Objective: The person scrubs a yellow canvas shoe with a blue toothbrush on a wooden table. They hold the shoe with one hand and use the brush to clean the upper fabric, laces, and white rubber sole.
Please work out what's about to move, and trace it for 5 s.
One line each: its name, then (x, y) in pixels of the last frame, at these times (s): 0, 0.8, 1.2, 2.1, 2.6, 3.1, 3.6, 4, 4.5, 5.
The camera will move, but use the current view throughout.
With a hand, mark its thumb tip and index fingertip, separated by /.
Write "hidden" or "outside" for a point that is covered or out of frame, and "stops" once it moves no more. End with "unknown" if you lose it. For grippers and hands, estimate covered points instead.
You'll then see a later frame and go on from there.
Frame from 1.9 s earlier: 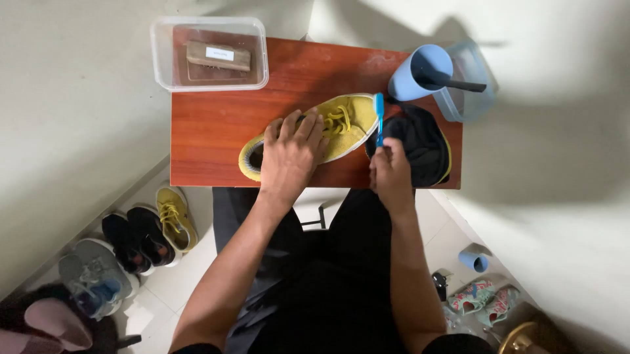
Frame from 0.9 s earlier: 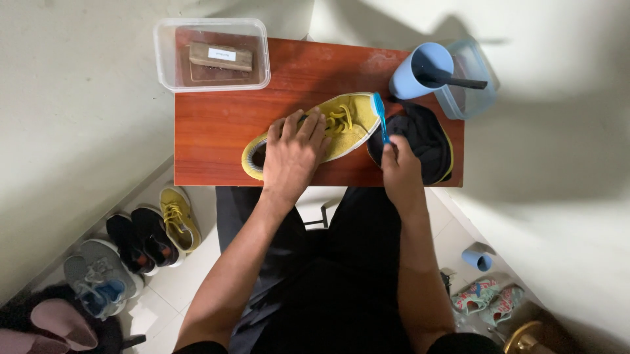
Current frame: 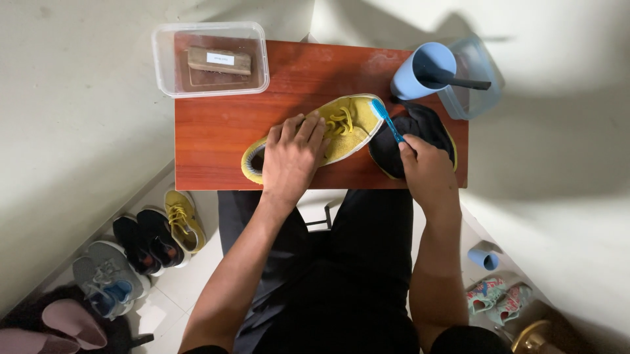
blue toothbrush: (392, 126) (378, 127) (366, 118) (387, 151) (383, 143) (381, 132) (393, 130) (382, 145) (372, 131) (374, 127)
left hand: (328, 137)/(323, 119) (329, 135)/(322, 119) (328, 136)/(322, 119) (325, 133)/(315, 117) (327, 136)/(316, 119) (322, 136)/(315, 123) (326, 147)/(317, 122) (323, 138)/(320, 117) (320, 127)/(319, 116) (322, 129)/(320, 118)
right hand: (402, 143)/(405, 137) (388, 147)/(386, 142) (374, 136)/(374, 134) (398, 170)/(397, 164) (391, 167)/(389, 159) (386, 157)/(383, 150) (397, 156)/(398, 145) (390, 166)/(385, 158) (382, 148)/(378, 142) (387, 145)/(386, 145)

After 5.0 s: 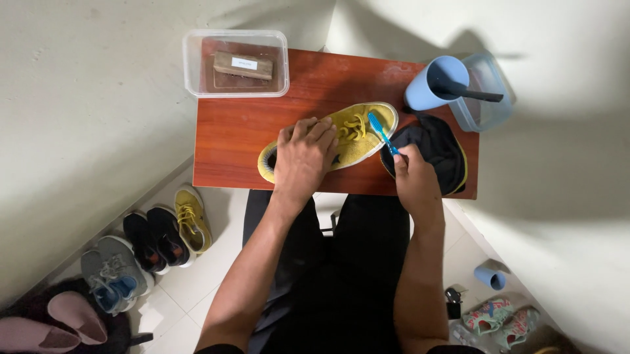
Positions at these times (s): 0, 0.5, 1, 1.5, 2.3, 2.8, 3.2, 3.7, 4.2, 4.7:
blue toothbrush: (387, 140) (388, 143) (395, 156) (397, 125) (396, 138) (391, 135) (388, 149) (383, 133) (400, 157) (391, 121)
left hand: (337, 139)/(335, 128) (333, 140)/(334, 129) (333, 139)/(335, 127) (337, 158)/(335, 127) (341, 165)/(335, 125) stops
right hand: (399, 158)/(398, 158) (398, 161)/(399, 160) (406, 171)/(406, 175) (401, 143)/(399, 143) (399, 160)/(391, 161) (395, 155)/(392, 154) (397, 167)/(393, 167) (393, 147)/(389, 150) (414, 172)/(409, 174) (398, 140)/(395, 139)

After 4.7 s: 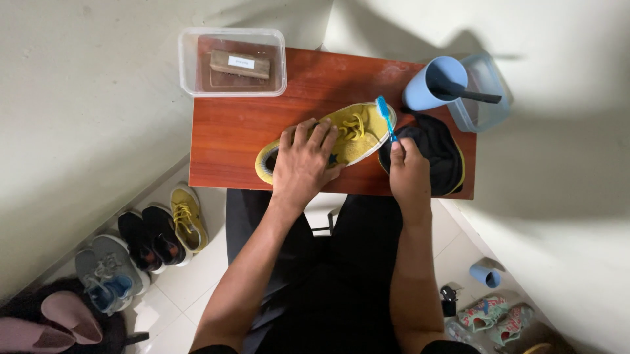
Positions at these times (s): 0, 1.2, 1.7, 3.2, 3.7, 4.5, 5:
blue toothbrush: (390, 125) (385, 160) (389, 144) (390, 156) (387, 143) (389, 131) (393, 169)
left hand: (340, 166)/(334, 127) (338, 146)/(329, 133) (327, 144)/(326, 137) (323, 137)/(319, 131) (335, 159)/(324, 138) (351, 159)/(331, 131) (349, 159)/(331, 132)
right hand: (397, 144)/(394, 143) (389, 183)/(388, 179) (391, 167)/(391, 162) (397, 179)/(395, 174) (390, 163)/(388, 160) (390, 156)/(391, 151) (401, 189)/(398, 192)

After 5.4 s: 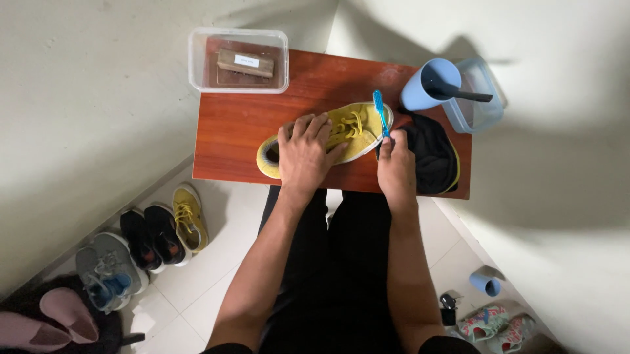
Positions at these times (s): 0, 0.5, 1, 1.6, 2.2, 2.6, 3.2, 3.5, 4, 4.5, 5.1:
blue toothbrush: (384, 120) (390, 158) (390, 130) (382, 123) (390, 158) (378, 118) (390, 154) (373, 115) (388, 160) (386, 117) (389, 153)
right hand: (388, 140)/(388, 139) (395, 178)/(395, 177) (392, 150)/(390, 147) (387, 142)/(385, 142) (399, 174)/(396, 179) (386, 136)/(383, 138) (398, 169)/(394, 172) (383, 131)/(382, 134) (399, 176)/(398, 184) (393, 134)/(392, 141) (396, 168)/(391, 177)

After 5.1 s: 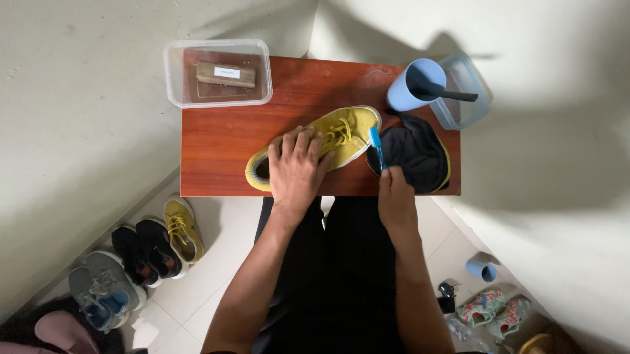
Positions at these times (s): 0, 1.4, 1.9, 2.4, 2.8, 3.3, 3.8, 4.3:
yellow canvas shoe: (315, 147) (322, 154) (335, 162) (345, 164) (347, 160) (326, 153) (319, 151) (317, 150)
blue toothbrush: (380, 154) (365, 176) (369, 150) (400, 178) (393, 184) (377, 122) (365, 113) (364, 110)
left hand: (334, 150)/(318, 135) (310, 154)/(294, 153) (369, 201)/(341, 191) (297, 148)/(304, 127) (308, 145)/(303, 117) (289, 185)/(265, 141) (306, 194)/(285, 155) (313, 177)/(301, 163)
right hand: (388, 171)/(384, 178) (367, 198)/(360, 196) (372, 171)/(376, 165) (402, 201)/(398, 199) (394, 202)/(390, 203) (385, 141)/(387, 140) (373, 131)/(376, 129) (370, 128)/(371, 125)

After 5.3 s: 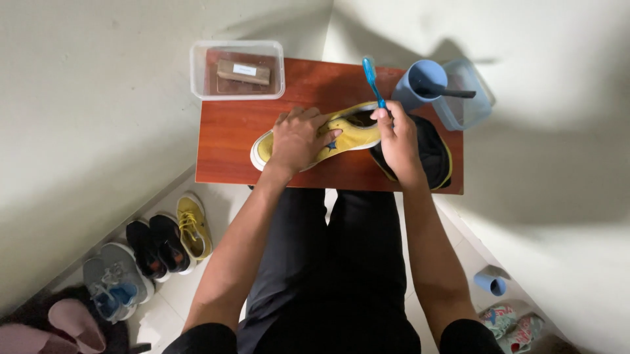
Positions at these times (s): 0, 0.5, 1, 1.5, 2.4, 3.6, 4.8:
yellow canvas shoe: (324, 135) (324, 135) (329, 138) (333, 135) (333, 130) (329, 116) (332, 117)
blue toothbrush: (376, 90) (375, 87) (382, 84) (385, 109) (353, 157) (339, 151) (335, 158)
left hand: (338, 135)/(329, 122) (339, 137)/(331, 127) (331, 140)/(328, 137) (330, 136)/(325, 133) (320, 150)/(319, 142) (310, 167)/(288, 127) (314, 168)/(299, 139)
right hand: (381, 112)/(375, 114) (379, 107)/(370, 110) (384, 105)/(374, 107) (388, 131)/(382, 136) (363, 169)/(354, 183) (352, 162)/(347, 173) (346, 169)/(348, 171)

